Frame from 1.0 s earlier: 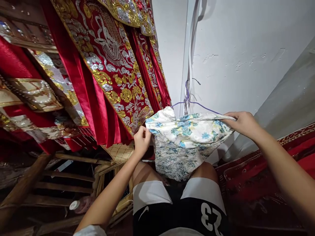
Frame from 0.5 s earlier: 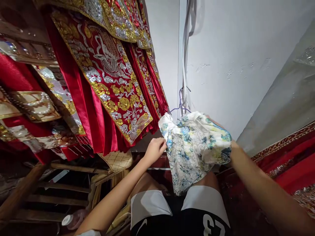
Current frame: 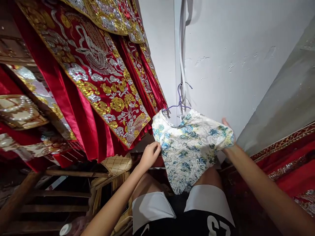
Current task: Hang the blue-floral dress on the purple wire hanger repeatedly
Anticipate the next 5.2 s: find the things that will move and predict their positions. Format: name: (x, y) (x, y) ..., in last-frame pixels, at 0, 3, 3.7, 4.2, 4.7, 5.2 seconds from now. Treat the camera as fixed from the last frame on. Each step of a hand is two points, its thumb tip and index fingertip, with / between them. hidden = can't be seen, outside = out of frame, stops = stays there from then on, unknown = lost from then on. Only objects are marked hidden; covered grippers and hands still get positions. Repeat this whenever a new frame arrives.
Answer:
blue-floral dress: (187, 146) (178, 151) (180, 152) (181, 151) (189, 144) (189, 146)
right hand: (210, 124)/(202, 122) (193, 159)/(196, 166) (199, 153)/(197, 162) (201, 156)/(201, 165) (185, 165)/(191, 176) (190, 131)/(190, 140)

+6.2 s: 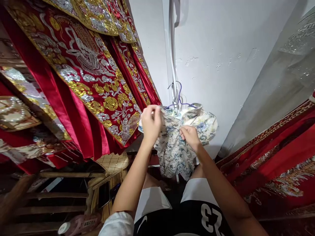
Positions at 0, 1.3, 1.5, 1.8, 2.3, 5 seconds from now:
blue-floral dress: (176, 139) (165, 174) (181, 182) (184, 171) (174, 153) (153, 173)
left hand: (158, 110)/(160, 112) (187, 154)/(189, 162) (186, 153)/(188, 159) (177, 161)/(176, 167) (160, 157)/(150, 160) unknown
right hand: (179, 128)/(181, 135) (185, 155)/(174, 156) (186, 158)/(171, 166) (182, 164)/(182, 161) (184, 124)/(181, 118) (145, 230)/(146, 163)

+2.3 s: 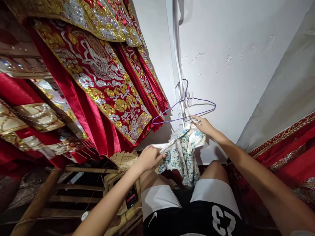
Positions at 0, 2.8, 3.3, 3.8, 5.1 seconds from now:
blue-floral dress: (182, 152) (162, 171) (179, 133) (177, 142) (177, 141)
right hand: (192, 123)/(188, 117) (155, 224)/(155, 161) (192, 160)/(187, 154) (191, 156)/(194, 162) (193, 157)/(194, 162)

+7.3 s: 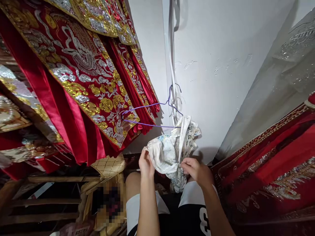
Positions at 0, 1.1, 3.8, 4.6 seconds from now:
blue-floral dress: (175, 151) (184, 173) (169, 156) (171, 147)
purple wire hanger: (165, 110) (165, 110) (136, 128) (185, 111)
left hand: (148, 147)/(150, 148) (161, 186)/(164, 180) (143, 132)/(145, 132) (151, 137)/(158, 136)
right hand: (179, 162)/(183, 168) (191, 151)/(185, 155) (203, 189)/(180, 165) (201, 137)/(205, 118)

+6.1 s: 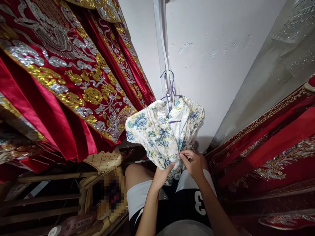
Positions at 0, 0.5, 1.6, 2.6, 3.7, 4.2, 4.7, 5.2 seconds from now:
blue-floral dress: (166, 134) (169, 134) (176, 137) (169, 132) (169, 158) (188, 167) (174, 147) (173, 136)
purple wire hanger: (172, 100) (172, 100) (172, 100) (172, 100) (172, 100) (172, 100) (172, 100) (182, 99)
left hand: (176, 162)/(171, 153) (161, 160)/(158, 158) (176, 114)/(179, 111) (127, 115)/(126, 116) (192, 172)/(197, 175) (175, 154)/(175, 163) (153, 155)/(149, 153) (146, 123)/(150, 124)
right hand: (181, 154)/(179, 155) (179, 158)/(178, 159) (182, 115)/(181, 116) (185, 137)/(183, 140) (185, 148)/(174, 150) (187, 162)/(193, 166) unknown

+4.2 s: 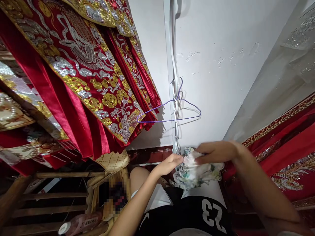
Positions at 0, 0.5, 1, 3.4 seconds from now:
blue-floral dress: (196, 170) (181, 151) (180, 140) (178, 138)
purple wire hanger: (176, 107) (176, 107) (189, 104) (181, 102)
left hand: (182, 157)/(182, 166) (160, 157)/(156, 155) (154, 126)/(158, 127) (145, 125)/(145, 117)

